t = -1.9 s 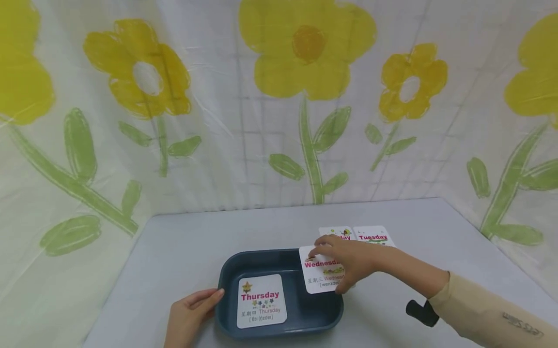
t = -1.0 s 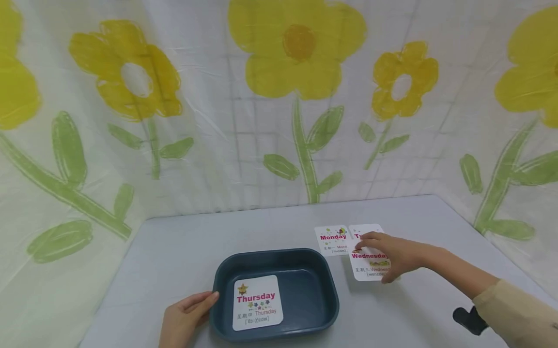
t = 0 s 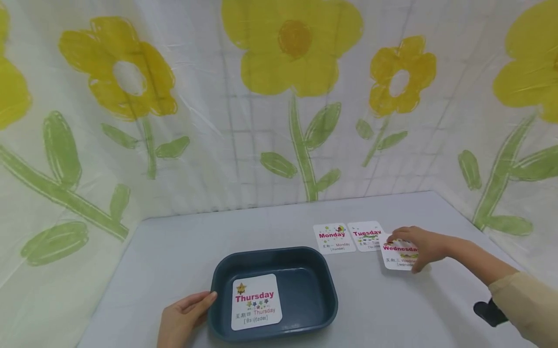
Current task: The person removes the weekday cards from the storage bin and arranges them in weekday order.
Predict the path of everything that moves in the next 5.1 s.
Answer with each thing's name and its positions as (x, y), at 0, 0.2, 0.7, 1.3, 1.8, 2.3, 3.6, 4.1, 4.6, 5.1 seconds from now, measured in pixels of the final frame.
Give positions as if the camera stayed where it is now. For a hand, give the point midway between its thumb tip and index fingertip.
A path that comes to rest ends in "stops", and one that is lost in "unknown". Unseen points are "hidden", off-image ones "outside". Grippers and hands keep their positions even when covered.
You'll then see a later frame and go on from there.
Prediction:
Wednesday flashcard: (400, 253) (404, 246) (403, 235) stops
right hand: (395, 259) (400, 253) (401, 242) (397, 238) (395, 237) (395, 237) (403, 251) (386, 253) (353, 253) (318, 265)

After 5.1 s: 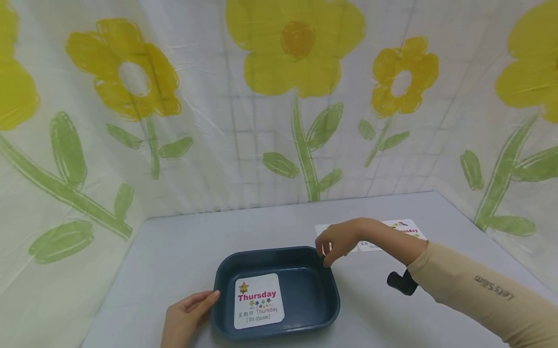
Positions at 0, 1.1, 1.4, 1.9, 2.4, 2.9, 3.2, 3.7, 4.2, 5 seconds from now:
Thursday flashcard: (259, 301) (259, 301) (259, 301) (257, 302) (257, 303) (256, 296) (259, 295) (289, 279) (318, 270) (357, 267)
right hand: (320, 264) (251, 310) (247, 315) (245, 313) (246, 312) (245, 304) (249, 302) (279, 289) (310, 280) (350, 275)

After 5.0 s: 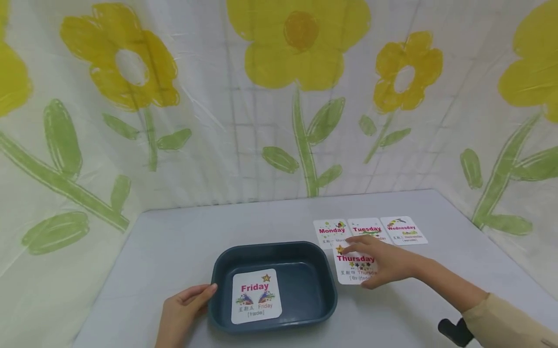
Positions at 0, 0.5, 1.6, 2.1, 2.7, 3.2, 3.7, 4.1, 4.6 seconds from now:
right hand: (348, 271) (340, 278) (339, 278) (340, 277) (339, 277) (356, 281) (373, 288) (360, 282) (322, 274)

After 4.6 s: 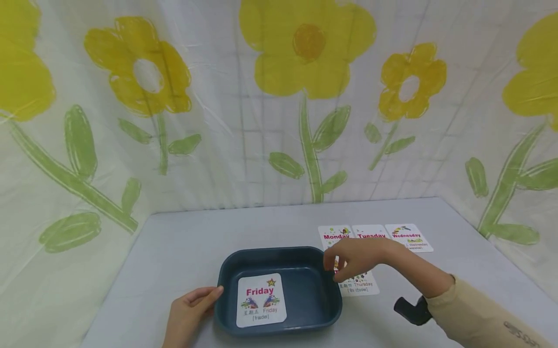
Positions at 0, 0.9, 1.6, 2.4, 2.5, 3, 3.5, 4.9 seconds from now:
Friday flashcard: (261, 301) (261, 301) (261, 301) (259, 301) (259, 299) (262, 292) (282, 280) (386, 273)
right hand: (327, 278) (265, 299) (253, 309) (250, 308) (250, 307) (257, 300) (278, 289) (381, 281)

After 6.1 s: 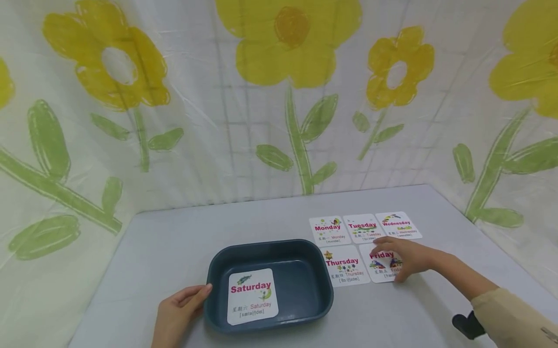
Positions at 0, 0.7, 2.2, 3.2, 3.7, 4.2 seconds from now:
right hand: (378, 270) (378, 270) (376, 278) (309, 276) (265, 297) (245, 304)

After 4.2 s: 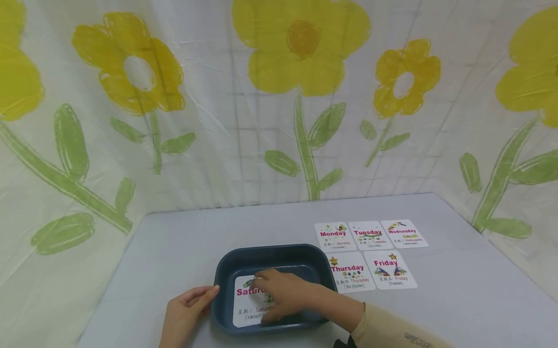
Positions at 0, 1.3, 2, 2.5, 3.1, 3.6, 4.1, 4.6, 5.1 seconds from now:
Saturday flashcard: (257, 301) (256, 302) (250, 302) (254, 297) (277, 284) (303, 272) (327, 267) (352, 266) (370, 268)
right hand: (251, 306) (245, 308) (242, 311) (245, 306) (271, 293) (296, 281) (321, 276) (344, 274) (363, 276)

